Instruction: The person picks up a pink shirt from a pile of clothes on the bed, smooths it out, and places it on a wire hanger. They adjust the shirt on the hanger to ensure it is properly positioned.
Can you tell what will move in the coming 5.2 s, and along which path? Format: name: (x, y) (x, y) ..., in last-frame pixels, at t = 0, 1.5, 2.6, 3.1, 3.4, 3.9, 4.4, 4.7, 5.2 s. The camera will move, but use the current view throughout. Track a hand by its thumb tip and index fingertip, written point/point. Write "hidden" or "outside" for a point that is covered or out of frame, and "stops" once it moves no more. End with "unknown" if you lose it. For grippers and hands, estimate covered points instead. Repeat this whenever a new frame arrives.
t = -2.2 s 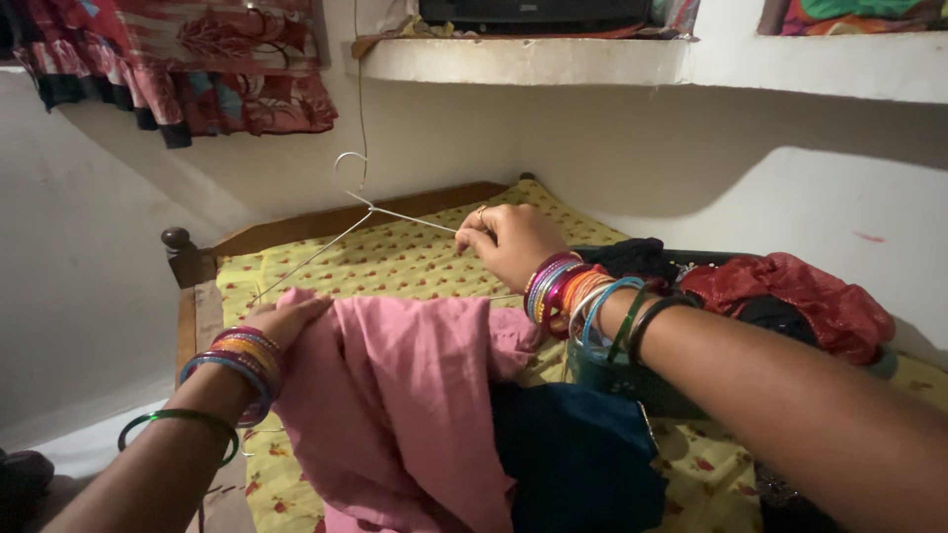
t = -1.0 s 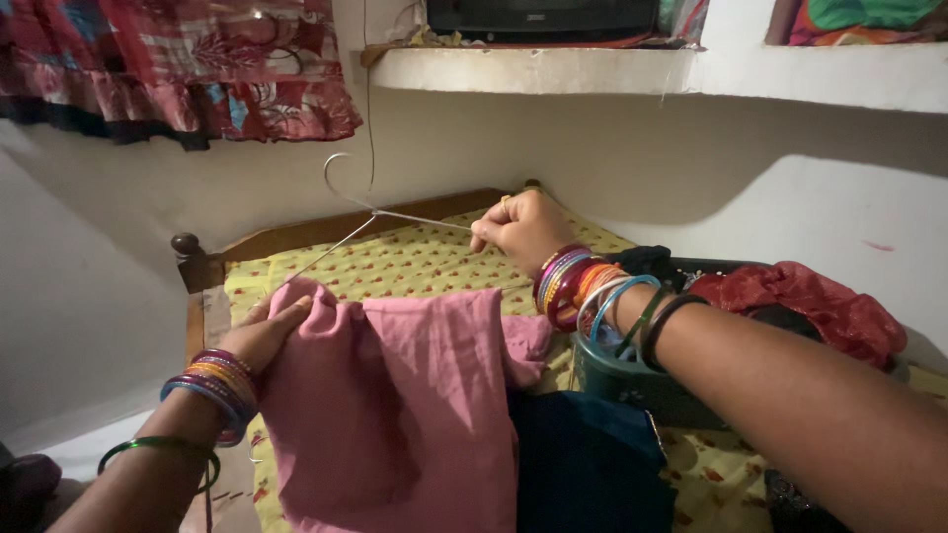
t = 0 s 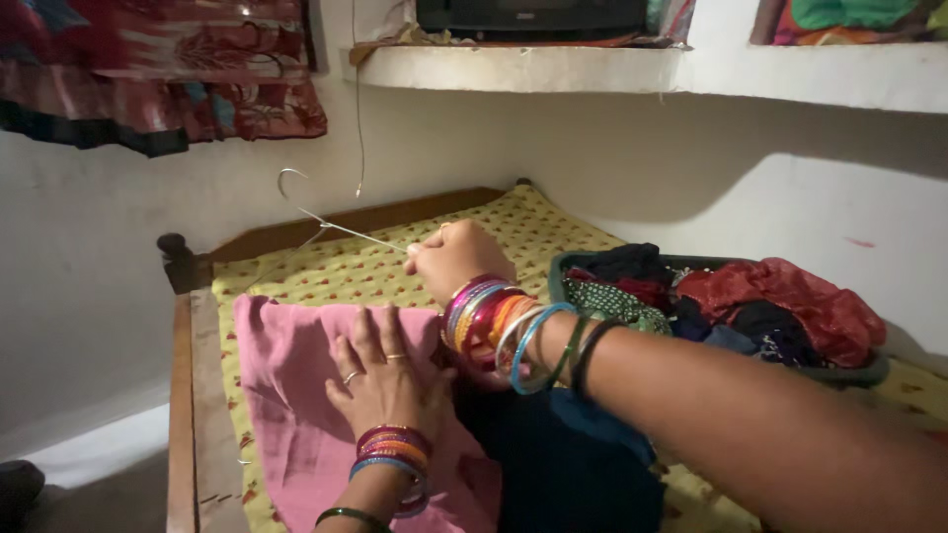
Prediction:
pink shirt: (333, 415) (354, 411) (358, 418) (351, 424) (347, 426) (366, 422) (358, 424) (361, 425) (356, 411)
wire hanger: (333, 264) (343, 294) (349, 288) (337, 294) (336, 295) (343, 287) (338, 289) (339, 289) (342, 268)
left hand: (451, 370)/(386, 306) (431, 373)/(382, 321) (440, 380)/(370, 368) (434, 388)/(370, 369) (421, 385)/(354, 365) (357, 388)/(326, 340) (337, 371)/(324, 330) (337, 364)/(338, 337) (313, 376)/(314, 338)
right hand: (412, 248)/(412, 265) (398, 282)/(406, 290) (409, 271)/(411, 287) (398, 278)/(404, 287) (395, 280)/(400, 286) (399, 269)/(407, 278) (405, 262)/(412, 267) (408, 262)/(414, 268) (409, 239)/(419, 247)

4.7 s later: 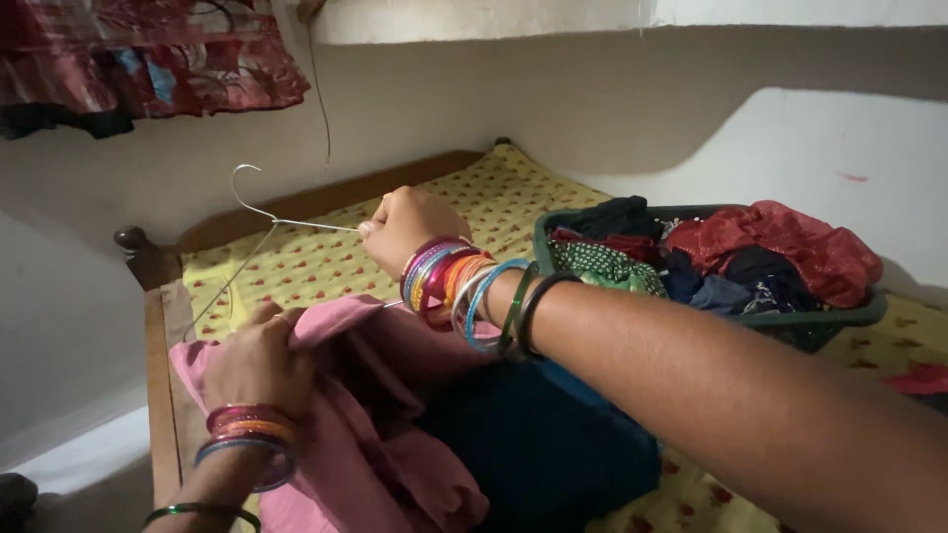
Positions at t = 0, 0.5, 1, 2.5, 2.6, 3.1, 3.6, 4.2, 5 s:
pink shirt: (333, 407) (329, 393) (302, 353) (294, 319) (300, 325) (311, 322) (302, 313) (263, 310) (299, 248)
wire hanger: (289, 264) (288, 240) (329, 191) (267, 207) (284, 209) (305, 198) (313, 184) (265, 182) (349, 66)
left hand: (301, 346)/(300, 317) (278, 360)/(274, 319) (155, 326)/(166, 282) (336, 344)/(295, 326) (342, 344)/(306, 330) (324, 305)/(293, 300) (279, 313)/(256, 291) (352, 338)/(299, 323) (293, 304)/(224, 298)
right hand: (365, 228)/(374, 235) (363, 202)/(377, 210) (406, 160)/(417, 173) (360, 175)/(365, 196) (372, 175)/(378, 194) (392, 167)/(399, 188) (404, 153)/(408, 175) (368, 161)/(373, 183) (460, 51)/(459, 75)

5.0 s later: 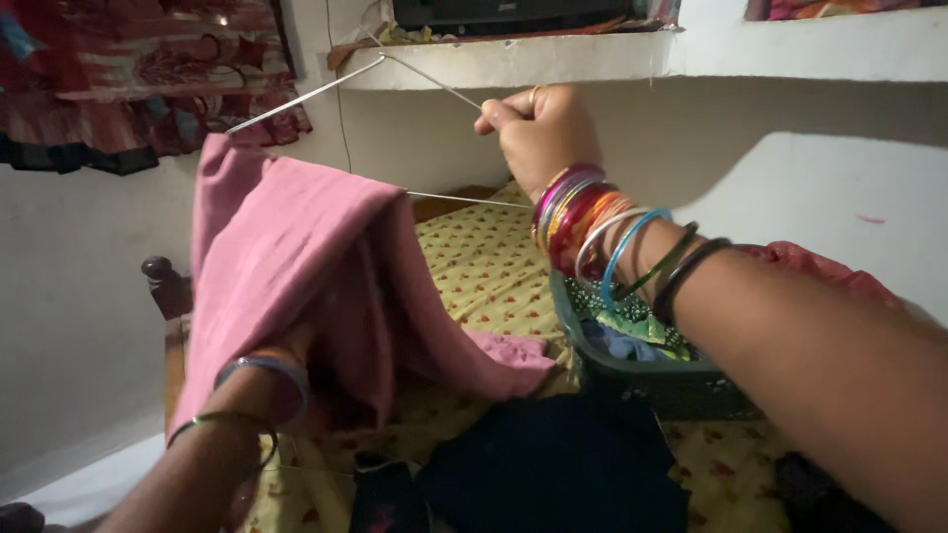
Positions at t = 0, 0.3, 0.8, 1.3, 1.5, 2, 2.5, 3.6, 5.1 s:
pink shirt: (326, 281) (356, 281) (365, 280) (337, 222) (320, 221) (360, 233) (374, 262) (376, 236) (422, 255)
wire hanger: (385, 121) (426, 114) (369, 112) outside outside outside (390, 35) outside outside
left hand: (319, 335)/(254, 328) (350, 279)/(289, 286) (417, 308)/(370, 327) (393, 289)/(367, 290) (352, 296)/(333, 298) (278, 277)/(274, 285) (400, 236)/(391, 238) (491, 93)/(543, 104) (286, 240)/(283, 233)
right hand: (485, 108)/(483, 128) (505, 86)/(502, 105) (443, 80)/(418, 89) outside outside outside (469, 1)/(447, 14) outside outside

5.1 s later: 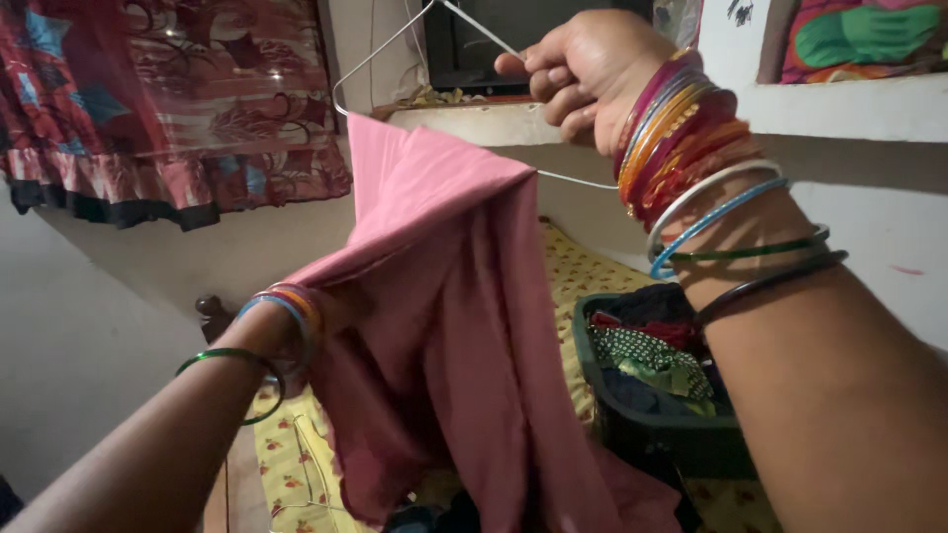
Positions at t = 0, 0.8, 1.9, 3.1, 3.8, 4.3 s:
pink shirt: (452, 311) (454, 355) (444, 361) (394, 377) (372, 387) (397, 394)
wire hanger: (452, 81) (446, 172) (448, 196) (433, 271) (458, 308) (488, 293)
left hand: (330, 296)/(326, 288) (384, 370)/(392, 391) (398, 324)/(371, 290) (351, 251)/(360, 232) (310, 266)/(327, 246) (282, 315)/(296, 297)
right hand: (528, 57)/(506, 67) (508, 157)/(489, 166) (520, 177)/(503, 187) (484, 264)/(472, 265) (503, 300)/(498, 311) (551, 300)/(550, 300)

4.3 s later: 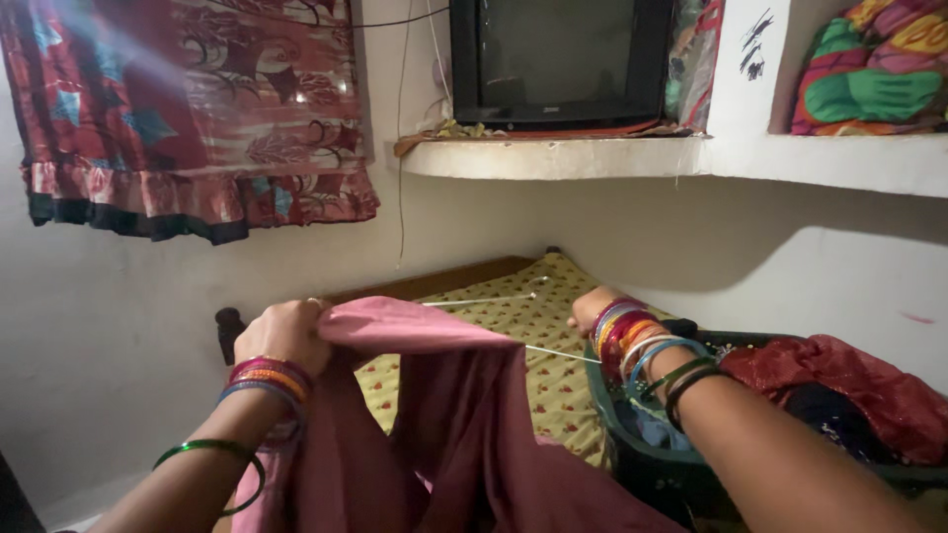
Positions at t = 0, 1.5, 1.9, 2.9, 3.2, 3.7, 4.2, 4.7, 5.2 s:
pink shirt: (422, 415) (453, 433) (433, 435) (447, 431) (442, 432) (452, 425) (469, 432) (452, 443) (464, 435)
wire hanger: (511, 318) (439, 283) (388, 287) (410, 279) (413, 279) (466, 279) (468, 279) (425, 288) (487, 285)
left hand: (318, 332)/(331, 314) (415, 431)/(404, 419) (451, 365)/(421, 330) (462, 391)/(406, 323) (460, 429)/(385, 348) (387, 370)/(386, 351) (407, 401)/(407, 387) (445, 438)/(383, 372) (366, 361)/(372, 346)
right hand: (574, 328)/(573, 327) (487, 274)/(495, 280) (441, 278)/(449, 286) (456, 275)/(461, 282) (457, 275)/(462, 281) (506, 274)/(517, 285) (513, 272)/(505, 278) (474, 275)/(467, 281) (534, 273)/(526, 276)

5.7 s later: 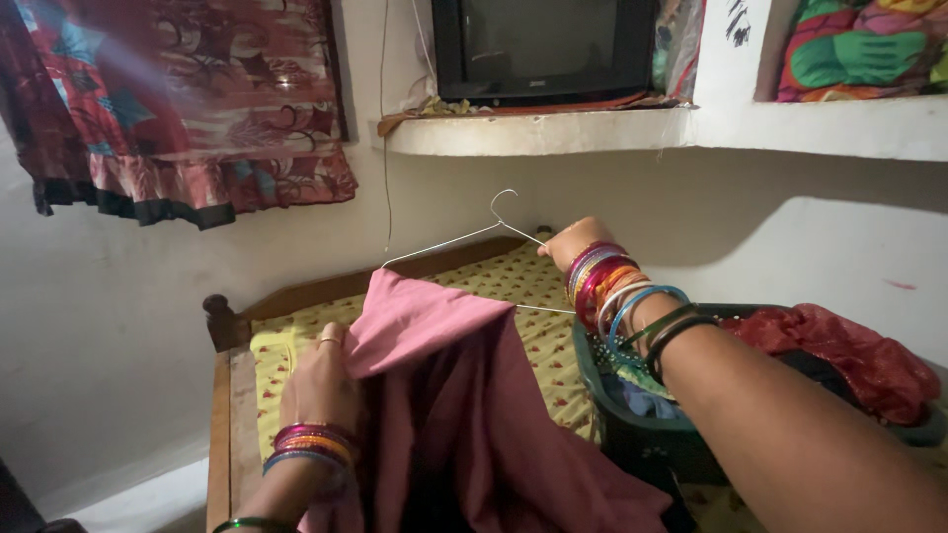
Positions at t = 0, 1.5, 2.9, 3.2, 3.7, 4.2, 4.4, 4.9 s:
pink shirt: (452, 400) (426, 408) (442, 421) (445, 421) (437, 420) (442, 424) (437, 424) (445, 431)
wire hanger: (492, 261) (419, 269) (417, 296) (425, 295) (428, 285) (429, 290) (427, 289) (449, 304)
left hand: (335, 358)/(345, 338) (510, 357)/(506, 330) (309, 366)/(288, 381) (314, 362)/(290, 391) (301, 356)/(299, 374) (303, 363)/(300, 385) (298, 369)/(298, 387) (302, 368)/(293, 382)
right hand: (538, 250)/(562, 253) (460, 258)/(461, 263) (497, 261)/(491, 273) (508, 258)/(503, 269) (513, 254)/(508, 261) (511, 251)/(510, 261) (507, 257)/(509, 268) (543, 274)/(541, 288)

